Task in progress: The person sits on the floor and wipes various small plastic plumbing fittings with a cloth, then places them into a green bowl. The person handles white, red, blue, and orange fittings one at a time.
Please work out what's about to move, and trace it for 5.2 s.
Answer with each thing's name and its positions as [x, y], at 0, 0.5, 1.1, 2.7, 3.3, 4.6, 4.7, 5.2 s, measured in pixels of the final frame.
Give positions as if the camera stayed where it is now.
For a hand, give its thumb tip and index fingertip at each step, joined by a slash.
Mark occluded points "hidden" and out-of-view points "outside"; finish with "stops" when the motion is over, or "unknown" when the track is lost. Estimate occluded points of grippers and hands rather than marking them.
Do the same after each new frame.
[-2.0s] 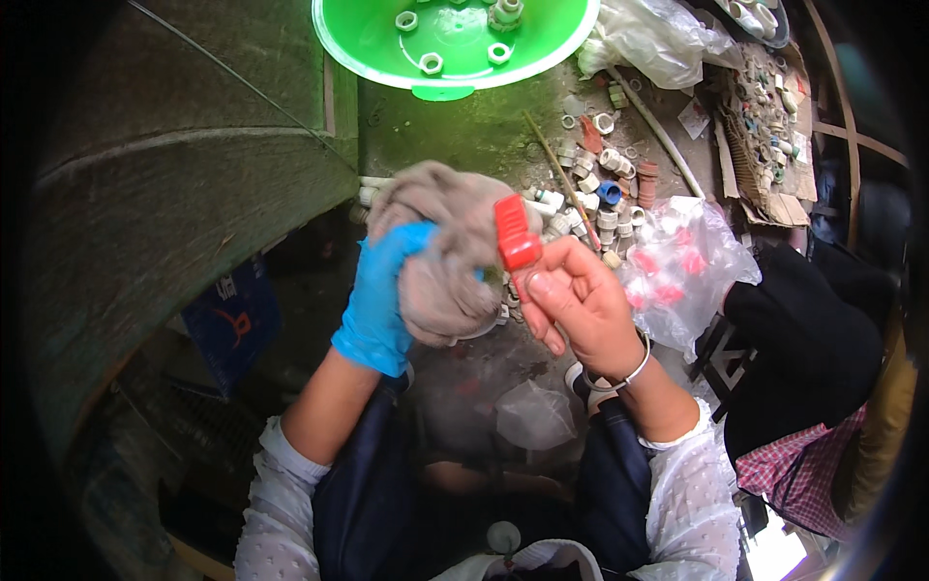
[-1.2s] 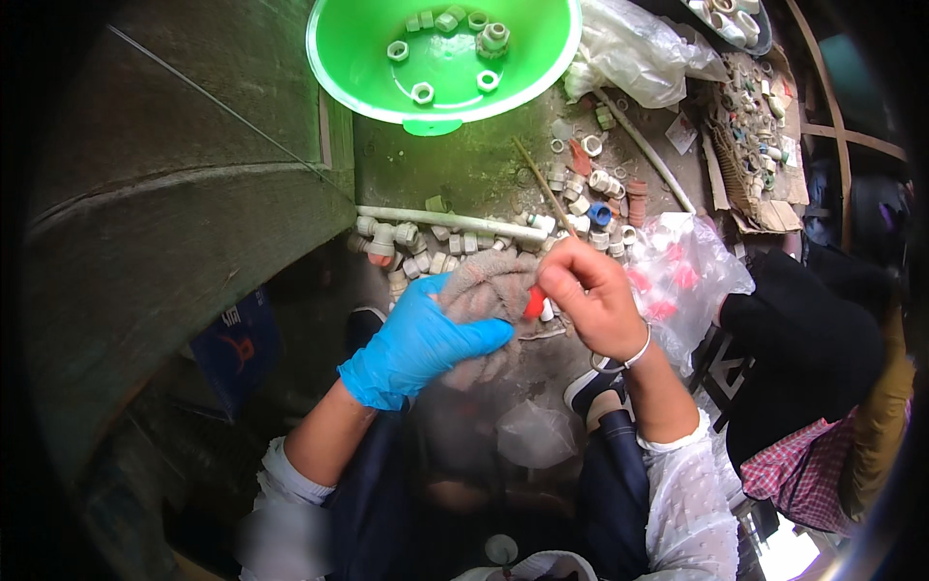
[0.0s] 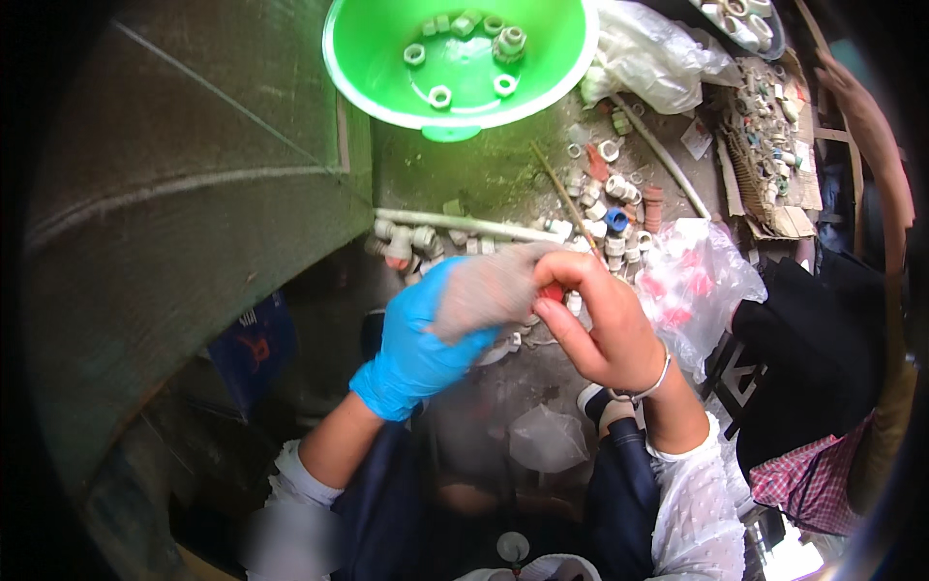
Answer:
beige cloth: [491, 290] [458, 280] [468, 284] [520, 301] [516, 302] [494, 308] [485, 312] [472, 300]
red valve handle: [550, 293] [475, 34] stops
white straight fitting with green ring: [621, 122] [621, 122] [617, 118] [566, 318] [581, 277] [537, 301] [547, 263] [457, 65]
left hand: [476, 300]/[479, 265] [447, 282]/[445, 255] [463, 288]/[458, 261] [536, 325]/[520, 262] [506, 279]/[515, 258] [484, 301]/[491, 267] [467, 282]/[491, 255] [456, 282]/[471, 259]
right hand: [550, 293]/[550, 258] [616, 145]/[617, 144] [612, 126]/[631, 126] [565, 335]/[569, 304] [576, 312]/[577, 267] [553, 320]/[570, 295] [564, 280]/[589, 250] [622, 156]/[627, 154]

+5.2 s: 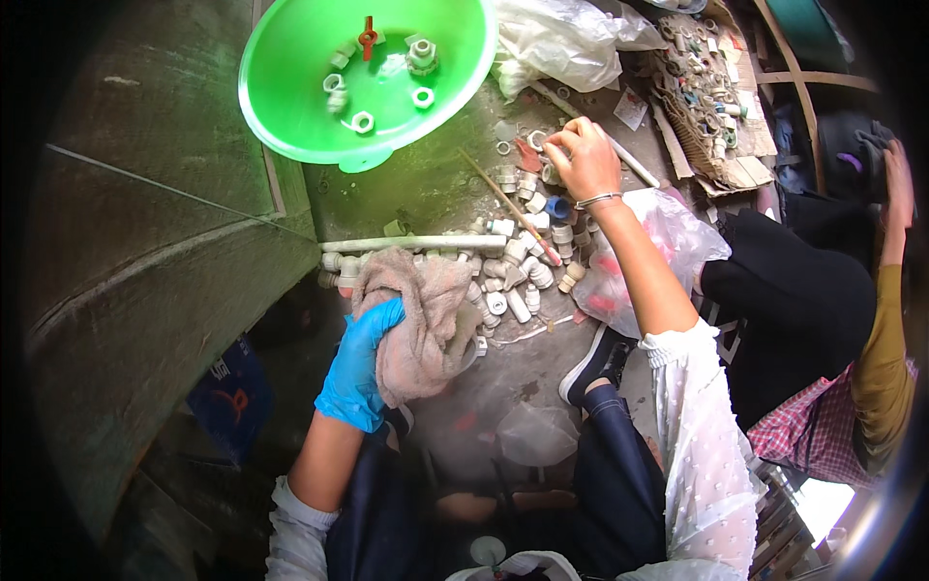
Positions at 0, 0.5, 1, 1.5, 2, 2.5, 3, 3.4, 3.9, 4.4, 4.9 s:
beige cloth: [418, 320] [416, 322] [406, 321] [405, 317] [464, 273] [445, 368] [432, 324] [439, 326] [431, 317] [462, 312] [455, 312]
white plastic nut: [537, 141] [542, 121] [568, 189] [587, 182] [535, 256] [301, 177] [388, 125] stops
white elbow fitting: [552, 174] [552, 174] [552, 174] [552, 174] [552, 174] [552, 174] [552, 174] [559, 171] [558, 216] [496, 328] [490, 334]
left hand: [396, 306]/[412, 280] [393, 305]/[410, 281] [382, 306]/[397, 281] [387, 302]/[406, 276] [463, 330]/[443, 267] [433, 305]/[441, 285] [406, 303]/[418, 290] [422, 306]/[430, 289] [410, 299]/[416, 282] [453, 299]/[456, 263] [456, 315]/[454, 270]
right hand: [550, 145]/[556, 142] [544, 134]/[547, 128] [589, 186]/[592, 173] [583, 199]/[589, 179] [555, 248]/[524, 238] [354, 279]/[336, 154] [605, 180]/[606, 180] [568, 182]/[570, 165] [567, 227]/[568, 212] [505, 332]/[499, 305] [508, 337]/[497, 311]

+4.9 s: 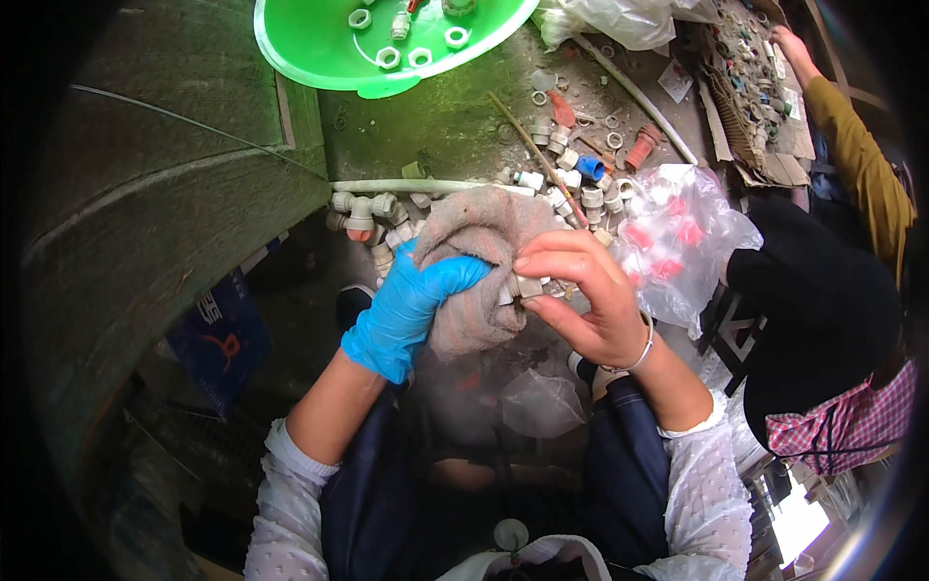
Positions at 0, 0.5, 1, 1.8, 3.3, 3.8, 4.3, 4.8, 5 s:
beige cloth: [479, 261] [420, 226] [461, 237] [476, 247] [442, 232] [450, 284] [448, 257] [436, 244] [455, 225]
white elbow fitting: [524, 286] [526, 247] [505, 278] [505, 287] [511, 267] [388, 5] outside stops
orange-red pipe fitting: [642, 147] [642, 147] [642, 147] [642, 147] [642, 147] [642, 147] [642, 147] [648, 132] [599, 226]
left hand: [481, 263]/[481, 216] [413, 223]/[418, 196] [475, 254]/[465, 206] [462, 232]/[463, 201] [462, 272]/[450, 216] [422, 231]/[438, 212] [413, 228]/[425, 205] [381, 222]/[396, 198] [405, 223]/[432, 194]
right hand: [537, 295]/[530, 263] [562, 222]/[527, 251] [523, 273]/[502, 252] [511, 291]/[512, 250] [531, 280]/[502, 269] [452, 28]/[443, 22] [647, 157]/[659, 174] [638, 160]/[640, 156] [612, 259]/[618, 219]

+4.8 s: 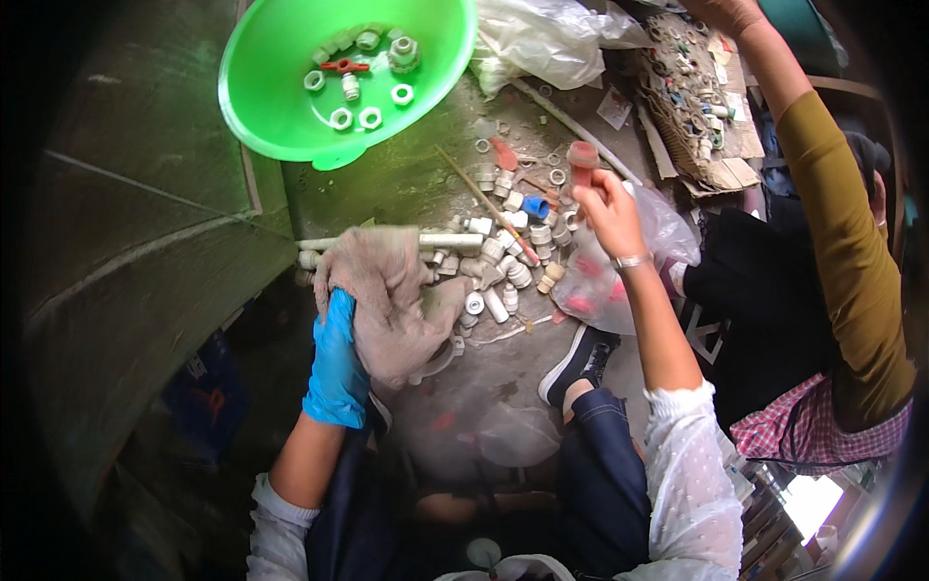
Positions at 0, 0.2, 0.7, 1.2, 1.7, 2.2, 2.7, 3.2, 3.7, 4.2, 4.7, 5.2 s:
beige cloth: [389, 298] [401, 281] [478, 319] [448, 308] [439, 318] [407, 309] [508, 320] [462, 350] [360, 309] [428, 293] [436, 325] [397, 328]
orange-red pipe fitting: [582, 164] [532, 267] [516, 299] [498, 335] [504, 286] [481, 289] [488, 289] [494, 289] [501, 289] [477, 311] [480, 340] [442, 332]
left hand: [338, 283]/[351, 258] [357, 286]/[380, 254] [470, 348]/[454, 290] [438, 316]/[428, 263] [419, 300]/[432, 271] [352, 289]/[396, 250] [460, 342]/[496, 288] [440, 375]/[443, 315] [323, 281]/[370, 254] [460, 367]/[436, 283] [484, 371]/[435, 259] [471, 340]/[400, 256]
right hand: [574, 193]/[577, 189] [547, 296]/[549, 259] [518, 314]/[507, 348] [494, 351]/[501, 312] [497, 333]/[495, 269] [490, 327]/[517, 277] [493, 340]/[477, 297] [486, 377]/[466, 343] [523, 318]/[535, 289] [505, 314]/[465, 322] [504, 304]/[465, 367] [446, 382]/[467, 323]

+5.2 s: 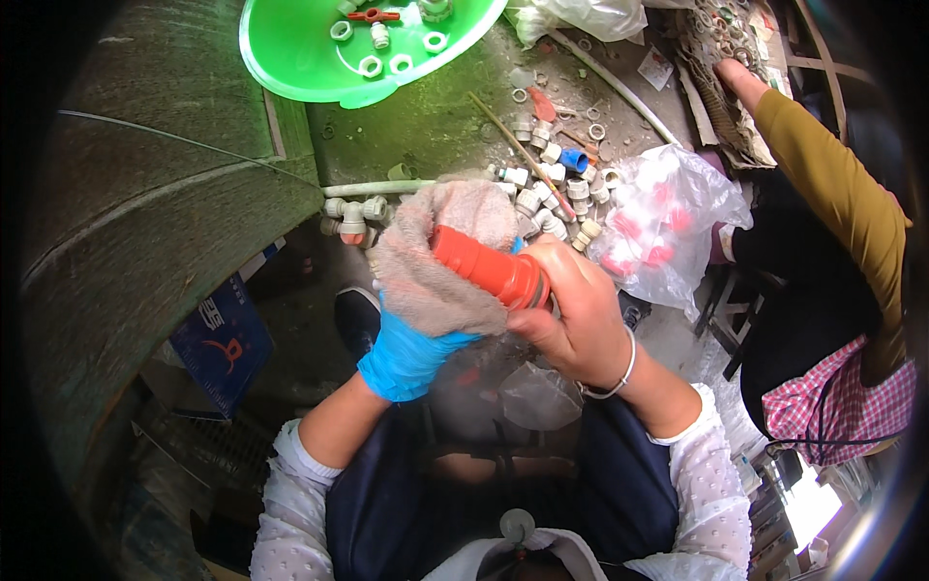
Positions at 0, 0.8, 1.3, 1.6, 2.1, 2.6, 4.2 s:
beige cloth: [438, 264] [430, 248] [412, 262] [416, 261] [445, 236] [444, 262] [464, 281]
orange-red pipe fitting: [491, 267] [502, 241] [386, 15] stops
blue threaded fitting: [575, 161] [575, 161] [575, 161] [575, 161] [515, 252] [520, 253] [510, 274]
left hand: [519, 282]/[445, 184] [461, 299]/[463, 259] [384, 262]/[399, 236] [382, 261]/[393, 238] [480, 288]/[473, 254] [438, 230]/[439, 201] [467, 246]/[483, 235]
right hand: [493, 325]/[516, 261] [526, 276]/[499, 271] [620, 119]/[618, 125] [580, 170]/[591, 145] [538, 266]/[526, 223] [515, 292]/[500, 222] [529, 291]/[515, 234]

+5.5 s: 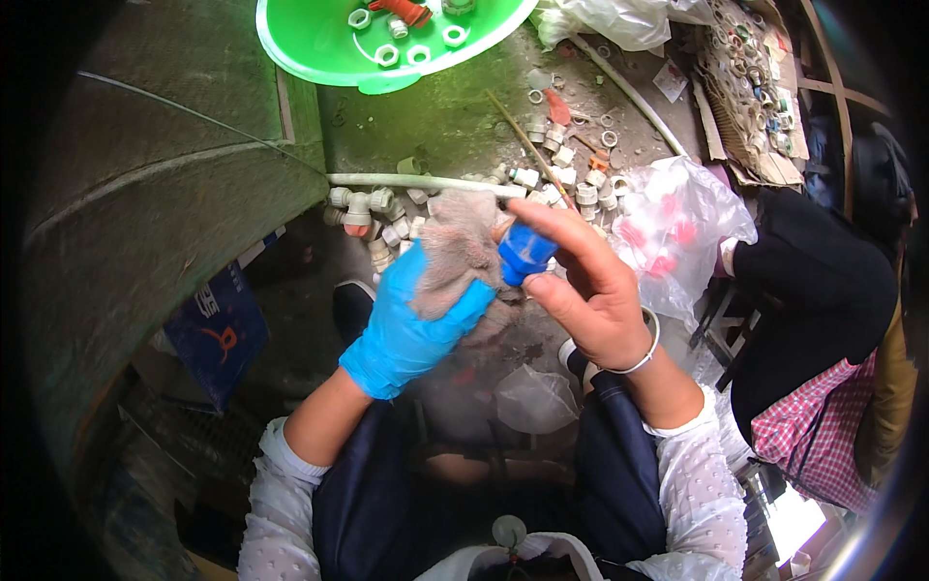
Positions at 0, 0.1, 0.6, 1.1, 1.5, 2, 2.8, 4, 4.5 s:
beige cloth: [463, 259] [420, 231] [431, 243] [460, 242] [497, 267] [467, 336] [436, 232] [454, 321] [446, 302]
blue threaded fitting: [525, 253] [538, 244] [521, 271] [526, 282] [531, 291] [536, 301] [541, 244] [504, 223] [371, 17]
left hand: [473, 276]/[463, 235] [438, 254]/[433, 217] [443, 286]/[451, 235] [459, 253]/[452, 203] [491, 306]/[480, 230] [488, 298]/[493, 258] [433, 248]/[435, 200] [460, 278]/[472, 243] [438, 256]/[454, 235]
right hand: [534, 282]/[526, 202] [542, 275]/[547, 193] [554, 277]/[504, 236] [511, 285]/[507, 246] [512, 281]/[528, 263] [524, 339]/[543, 272] [583, 224]/[532, 232] [485, 252]/[516, 201] [601, 164]/[601, 156]

